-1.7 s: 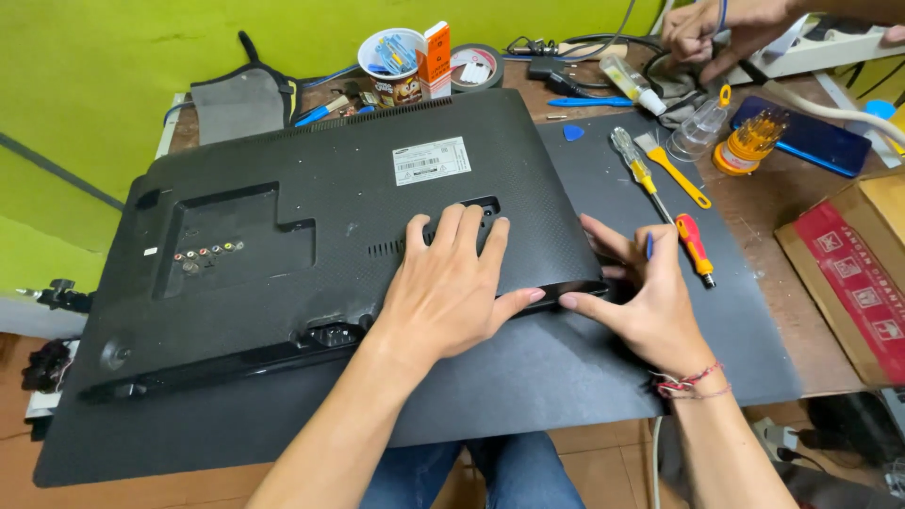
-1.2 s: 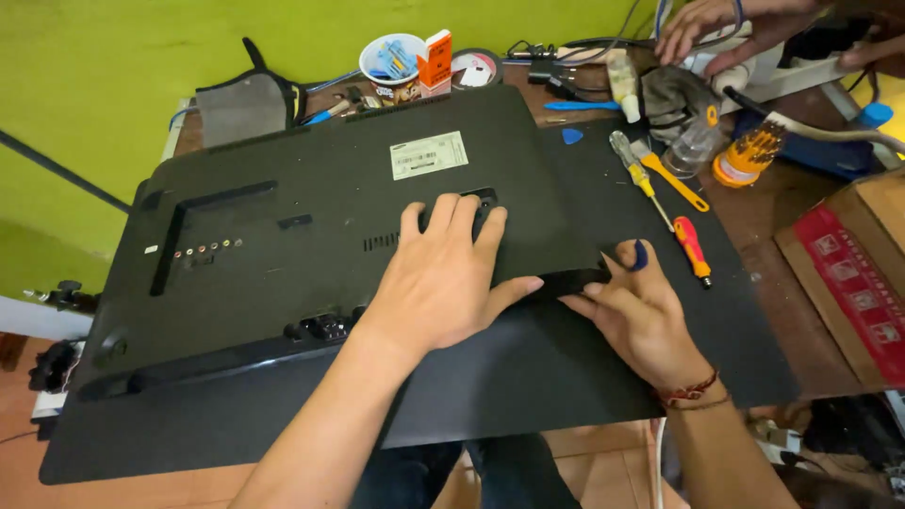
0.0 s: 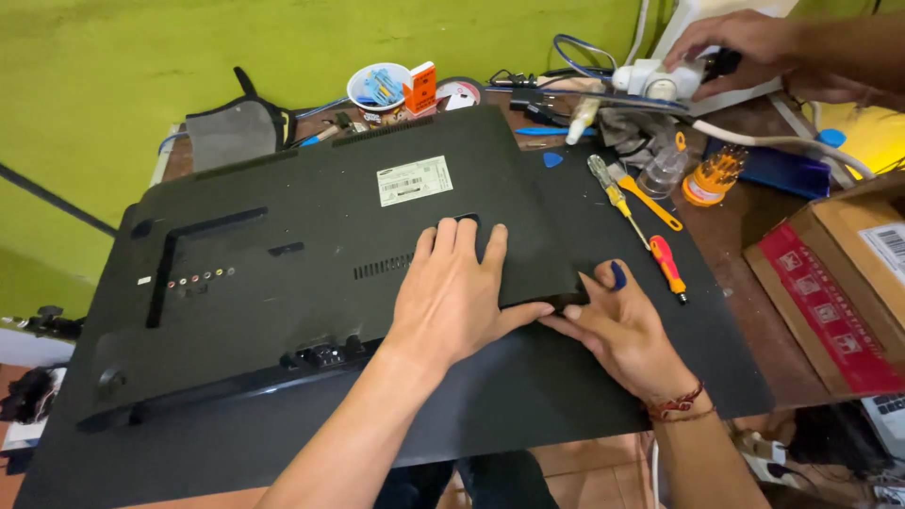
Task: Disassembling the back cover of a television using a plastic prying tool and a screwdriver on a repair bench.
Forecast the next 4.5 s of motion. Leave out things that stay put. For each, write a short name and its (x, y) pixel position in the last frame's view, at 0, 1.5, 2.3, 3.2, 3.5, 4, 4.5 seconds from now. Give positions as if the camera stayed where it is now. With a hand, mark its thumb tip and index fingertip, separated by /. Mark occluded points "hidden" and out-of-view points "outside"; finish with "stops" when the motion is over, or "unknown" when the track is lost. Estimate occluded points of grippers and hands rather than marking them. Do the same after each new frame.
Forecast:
left hand: (538, 315)/(495, 232) (514, 323)/(505, 236) (565, 303)/(586, 288) (619, 269)/(592, 279) (600, 275)/(594, 285) (508, 330)/(487, 285) (308, 350)/(268, 303)
right hand: (568, 311)/(603, 280) (576, 305)/(609, 272) (583, 301)/(612, 287) (588, 303)/(600, 285) (593, 301)/(609, 283) (573, 310)/(613, 287) (585, 291)/(614, 296)

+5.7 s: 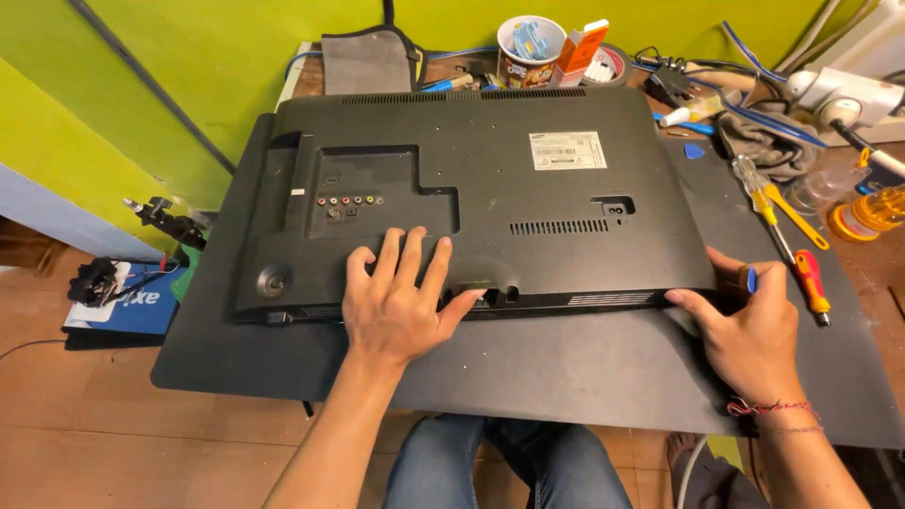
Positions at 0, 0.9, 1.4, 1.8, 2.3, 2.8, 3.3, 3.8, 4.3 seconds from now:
black flat-screen television: (474, 202) (489, 199) (500, 201) (495, 199) (489, 195) (485, 176) (475, 149) (461, 153) (468, 181)
left hand: (481, 290)/(442, 245) (485, 288)/(449, 243) (488, 288)/(452, 245) (488, 288)/(449, 245) (487, 285)/(442, 244) (478, 274)/(445, 244) (443, 258)/(443, 233) (381, 270)/(405, 255) (255, 268)/(244, 239)
right hand: (673, 295)/(729, 277) (781, 272)/(762, 287) (766, 268)/(753, 294) (731, 267)/(733, 274) (740, 272)/(736, 276) (736, 274)/(733, 279) (746, 294)/(746, 297) (747, 291)/(741, 310) (749, 286)/(744, 326)

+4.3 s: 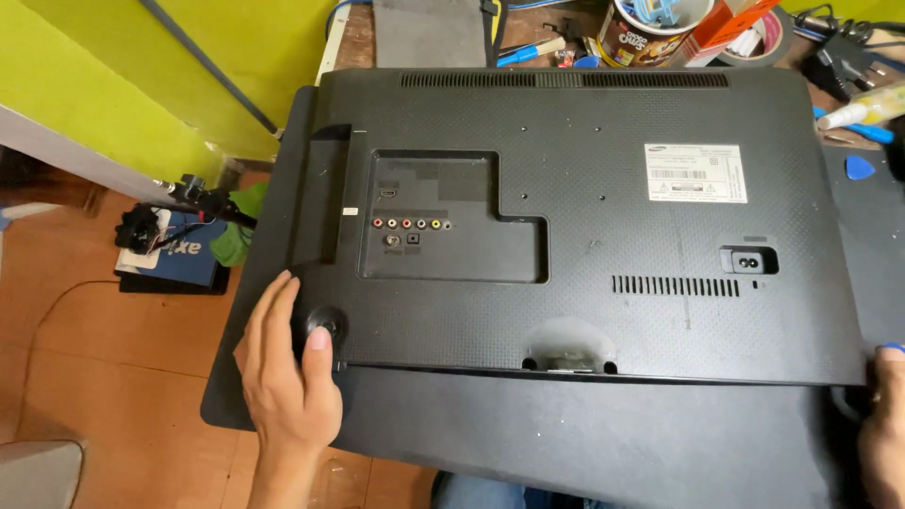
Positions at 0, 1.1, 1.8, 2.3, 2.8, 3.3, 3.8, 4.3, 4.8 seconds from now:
blue plastic prying pick: (892, 346) (872, 351) stops
clear and yellow screwdriver: outside outside (893, 312) (577, 356) (556, 366) (564, 361) (556, 364) (538, 384) (540, 390)
left hand: (312, 331)/(296, 282) (882, 492)/(881, 487) (481, 372)/(479, 329) (473, 363)/(463, 323) stops
right hand: (893, 350)/(874, 394) outside (833, 325)/outside (573, 374)/(616, 312) (539, 390)/(550, 349) (545, 369)/(588, 348) (529, 380)/(569, 354) (535, 386)/(531, 346) (524, 418)/(514, 352)

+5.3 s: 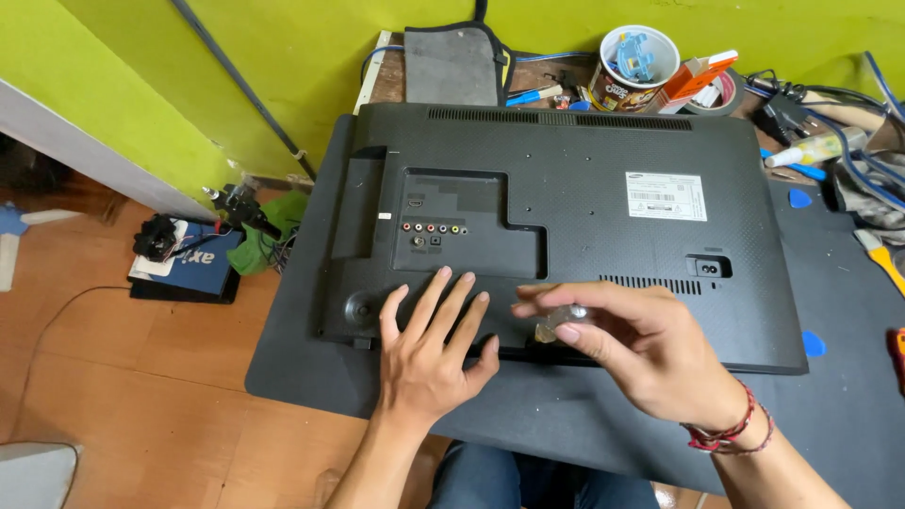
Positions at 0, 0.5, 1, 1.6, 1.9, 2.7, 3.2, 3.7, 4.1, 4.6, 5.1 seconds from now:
right hand: (564, 331)/(537, 305) (574, 333)/(568, 304) (541, 349)/(551, 322) (552, 333)/(564, 320) (537, 348)/(560, 347) (557, 330)/(544, 313) (546, 333)/(569, 325) (543, 330)/(541, 316) (549, 331)/(541, 311) (551, 342)/(549, 324) (539, 335)/(547, 321)

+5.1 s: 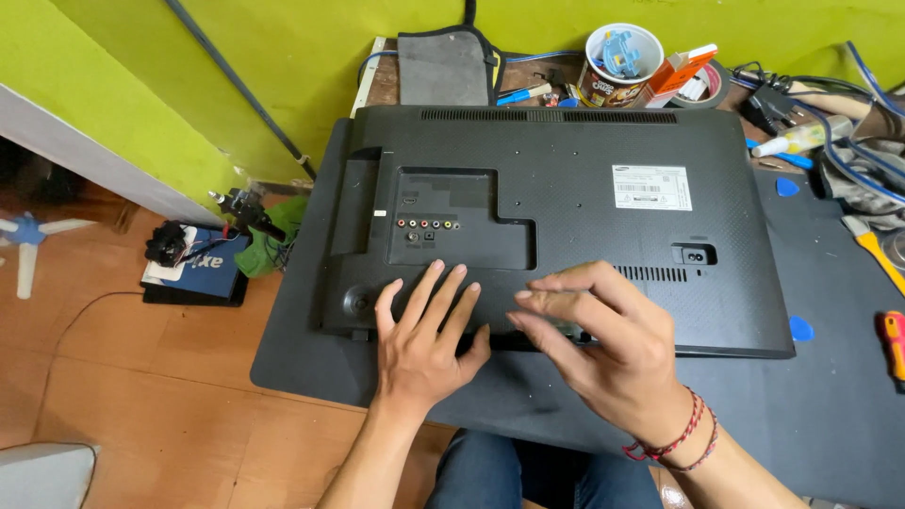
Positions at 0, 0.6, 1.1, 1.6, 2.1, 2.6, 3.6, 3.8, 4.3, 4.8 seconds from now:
clear and yellow screwdriver: (529, 315) (536, 310) (528, 314) (529, 314) (530, 312) (533, 316) (539, 319) (540, 319) (570, 316) (605, 314)
left hand: (482, 318)/(475, 291) (483, 319)/(476, 292) (482, 320)/(475, 290) (483, 321)/(476, 291) (483, 320)/(476, 292) (485, 319)/(477, 291) (486, 320)/(479, 290) (486, 321)/(479, 290) (509, 350)/(479, 305) (539, 339)/(532, 338)
right hand: (517, 316)/(523, 302) (516, 326)/(535, 309) (537, 304)/(524, 279) (518, 326)/(525, 306) (539, 304)/(530, 281) (526, 316)/(534, 295) (549, 315)/(542, 305) (550, 316)/(548, 306) (608, 306)/(621, 284) (646, 305)/(666, 288)

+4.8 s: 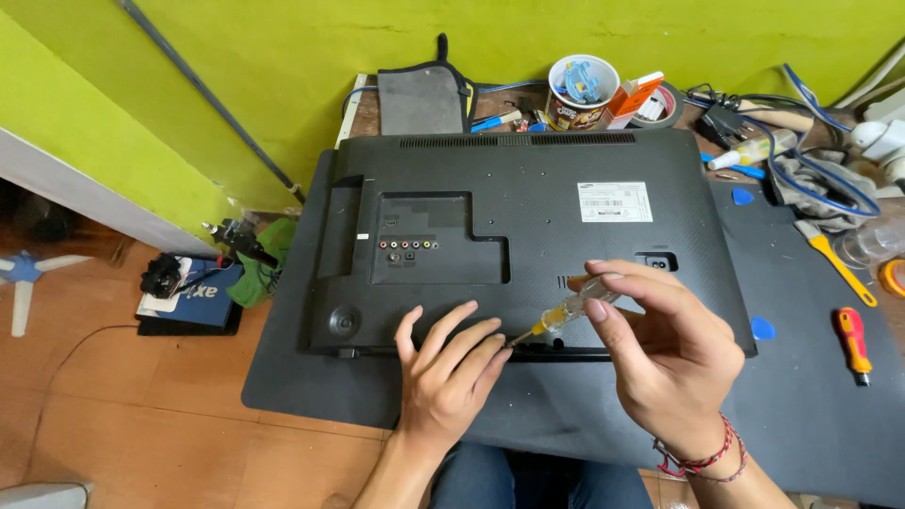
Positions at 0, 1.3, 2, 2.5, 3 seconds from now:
clear and yellow screwdriver: (556, 317) hidden hidden hidden (762, 254)
left hand: (506, 345)/(500, 344) (546, 277)/(533, 247) (540, 273)/(521, 252) (454, 264)/(469, 255) (522, 309)/(525, 301)
right hand: (592, 306)/(606, 290) (536, 175)/(541, 175) (519, 120)/(527, 133) (679, 167)/(691, 154) (743, 260)/(741, 233)

